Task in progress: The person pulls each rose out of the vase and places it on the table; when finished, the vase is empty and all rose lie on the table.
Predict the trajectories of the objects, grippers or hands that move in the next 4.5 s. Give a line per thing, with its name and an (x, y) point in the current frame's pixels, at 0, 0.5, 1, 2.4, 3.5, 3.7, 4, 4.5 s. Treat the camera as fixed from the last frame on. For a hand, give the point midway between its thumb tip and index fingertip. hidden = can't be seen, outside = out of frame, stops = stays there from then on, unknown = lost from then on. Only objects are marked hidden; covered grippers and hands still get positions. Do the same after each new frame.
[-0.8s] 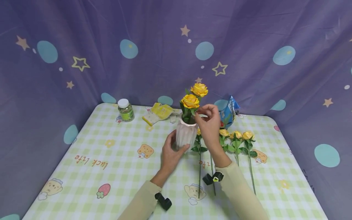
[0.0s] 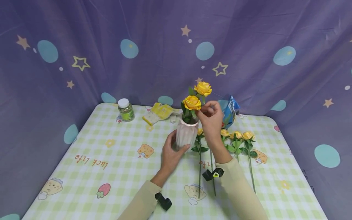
yellow rose: (199, 100) (202, 98) (209, 95) (235, 84) (262, 80) (263, 80) (261, 87) (252, 105)
right hand: (196, 108) (200, 105) (205, 102) (231, 87) (258, 83) (260, 84) (259, 89) (250, 108)

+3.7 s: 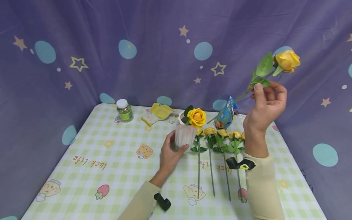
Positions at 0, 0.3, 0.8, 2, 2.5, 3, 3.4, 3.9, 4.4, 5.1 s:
yellow rose: (261, 80) (258, 87) (250, 105) (265, 133) (263, 145) (260, 152) stops
right hand: (258, 84) (257, 89) (248, 107) (263, 132) (262, 143) (259, 149) (257, 150) (260, 149) (265, 145) (253, 137)

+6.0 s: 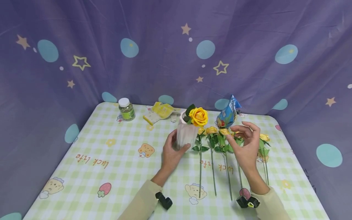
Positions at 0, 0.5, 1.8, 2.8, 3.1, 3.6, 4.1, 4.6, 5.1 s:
yellow rose: (195, 119) (195, 119) (195, 119) (197, 113) (202, 111) (211, 108) (222, 103) (235, 101) (250, 98)
right hand: (231, 128) (215, 123) (196, 114) (197, 108) (204, 105) (216, 99) (229, 94) (244, 88) (264, 85)

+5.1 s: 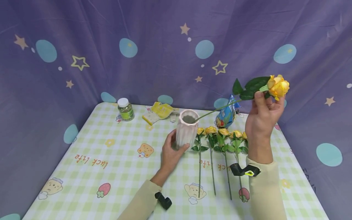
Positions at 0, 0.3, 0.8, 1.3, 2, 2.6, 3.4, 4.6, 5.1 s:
yellow rose: (249, 98) (257, 95) (263, 100) (262, 106) (261, 121) (269, 136) (280, 145) (276, 153) (275, 154)
right hand: (263, 84) (274, 84) (281, 87) (276, 94) (271, 105) (272, 119) (280, 128) (277, 140) (277, 140)

